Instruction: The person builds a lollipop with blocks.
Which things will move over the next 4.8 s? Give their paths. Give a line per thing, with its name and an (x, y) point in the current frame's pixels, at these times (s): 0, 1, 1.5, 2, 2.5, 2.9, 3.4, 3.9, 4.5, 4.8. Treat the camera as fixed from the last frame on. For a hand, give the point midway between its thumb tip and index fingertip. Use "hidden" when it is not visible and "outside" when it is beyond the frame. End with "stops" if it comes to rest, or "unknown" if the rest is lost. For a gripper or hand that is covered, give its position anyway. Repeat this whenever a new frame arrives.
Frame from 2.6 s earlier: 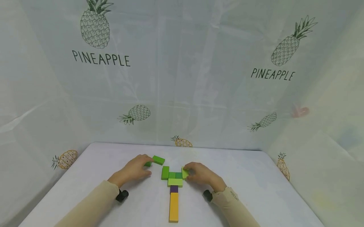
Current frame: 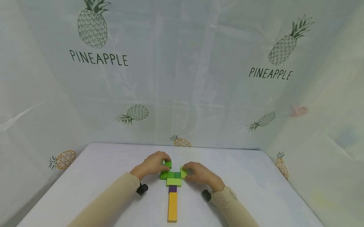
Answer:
small green cube block: (168, 165) (178, 169) stops
left hand: (170, 168) (181, 172) (182, 172) (182, 172) (182, 171) (172, 167) (152, 163) (148, 164) stops

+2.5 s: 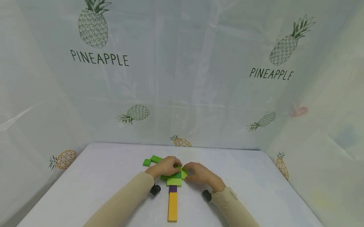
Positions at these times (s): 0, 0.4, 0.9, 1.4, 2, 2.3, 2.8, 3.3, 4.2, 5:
small green cube block: (147, 163) (147, 163) (147, 163) (146, 162) (147, 163) (146, 163) (155, 163) (166, 167) (172, 167) (171, 168)
left hand: (182, 171) (172, 168) (152, 163) (149, 164) (147, 166) (147, 166) (157, 167) (168, 170) (174, 171) (174, 171)

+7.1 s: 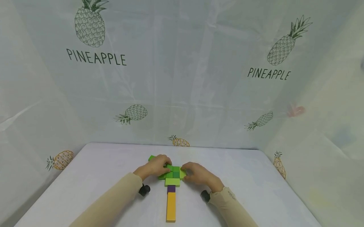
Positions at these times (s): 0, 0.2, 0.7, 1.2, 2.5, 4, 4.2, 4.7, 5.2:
green rectangular block: (152, 158) (152, 158) (152, 158) (152, 158) (152, 158) (163, 161) (168, 161) (173, 163) hidden
left hand: (171, 171) (171, 170) (171, 172) (169, 171) (162, 176) (163, 162) (168, 163) (174, 165) unknown

